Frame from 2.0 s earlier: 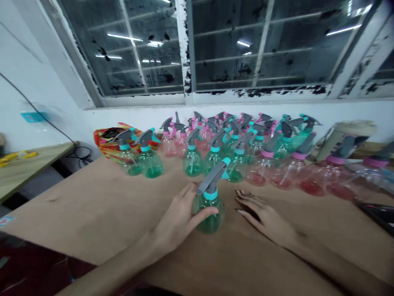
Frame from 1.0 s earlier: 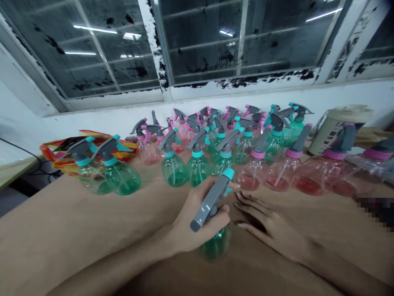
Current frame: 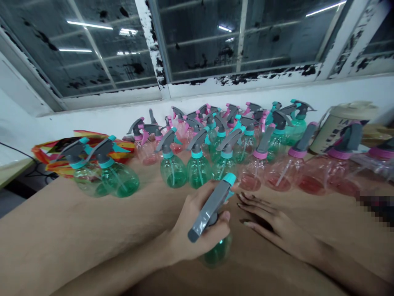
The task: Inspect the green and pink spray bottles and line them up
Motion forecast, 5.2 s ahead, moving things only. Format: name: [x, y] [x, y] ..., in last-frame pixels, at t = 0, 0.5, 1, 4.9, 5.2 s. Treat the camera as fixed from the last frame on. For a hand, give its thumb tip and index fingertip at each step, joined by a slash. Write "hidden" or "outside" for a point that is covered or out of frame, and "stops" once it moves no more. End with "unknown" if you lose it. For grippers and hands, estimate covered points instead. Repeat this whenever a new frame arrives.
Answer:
green spray bottle with grey trigger: [215, 233] [214, 232] [213, 231] [214, 233] [206, 233]
left hand: [226, 216]/[233, 203] [229, 215]/[236, 195] [230, 212]/[234, 193] [233, 212]/[232, 205] unknown

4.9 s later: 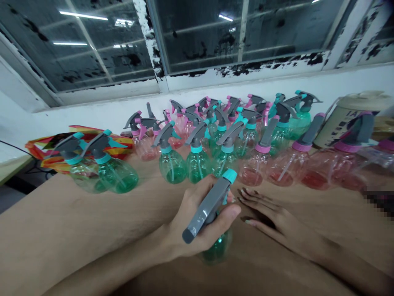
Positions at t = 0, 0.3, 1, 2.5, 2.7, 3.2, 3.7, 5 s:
green spray bottle with grey trigger: [214, 230] [205, 229] [189, 227] [144, 170] stops
green spray bottle with grey trigger: [172, 162] [172, 162] [172, 162] [172, 162] [172, 162] [173, 160] [175, 183] [199, 220]

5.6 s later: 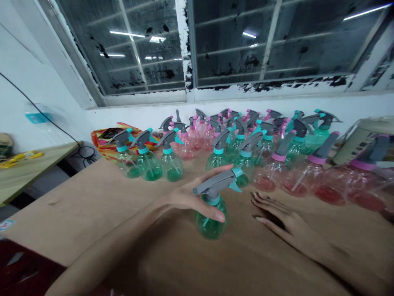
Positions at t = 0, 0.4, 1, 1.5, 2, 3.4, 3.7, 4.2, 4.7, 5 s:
left hand: [224, 223]/[232, 168] [230, 202]/[242, 182] [234, 193]/[228, 192] [233, 197]/[234, 175] [232, 195]/[233, 179] [230, 190]/[232, 173] [232, 191]/[230, 180] [231, 187]/[233, 174] [231, 190]/[233, 175] [232, 188]/[228, 186]

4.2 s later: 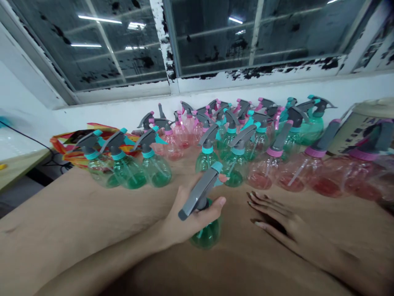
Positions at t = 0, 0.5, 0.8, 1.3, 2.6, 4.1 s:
green spray bottle with grey trigger: [205, 218] [205, 219] [204, 222] [204, 221] hidden [181, 165]
left hand: [223, 198]/[224, 180] [223, 201]/[224, 182] [224, 200]/[219, 196] [222, 201]/[225, 183] unknown

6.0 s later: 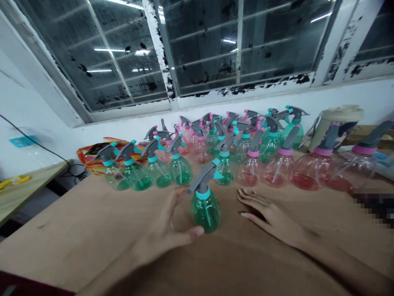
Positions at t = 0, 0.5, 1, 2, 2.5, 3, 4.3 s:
green spray bottle with grey trigger: [205, 206] [210, 209] [214, 211] [216, 211] stops
left hand: [199, 227]/[196, 186] [218, 189]/[224, 172] [226, 180]/[227, 187] [229, 184]/[233, 179] [229, 184]/[233, 180] [232, 193]/[236, 175] [229, 191]/[231, 176]

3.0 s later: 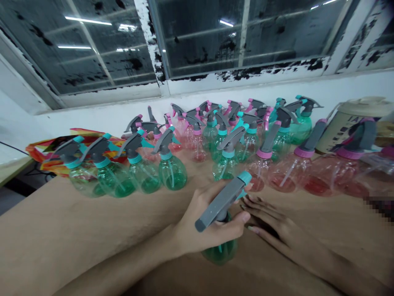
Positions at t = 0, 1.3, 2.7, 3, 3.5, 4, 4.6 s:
left hand: [245, 216]/[249, 188] [240, 211]/[241, 188] [234, 210]/[241, 205] [233, 211]/[238, 206] [233, 208]/[240, 207] [243, 217]/[241, 191] [224, 222]/[217, 204]

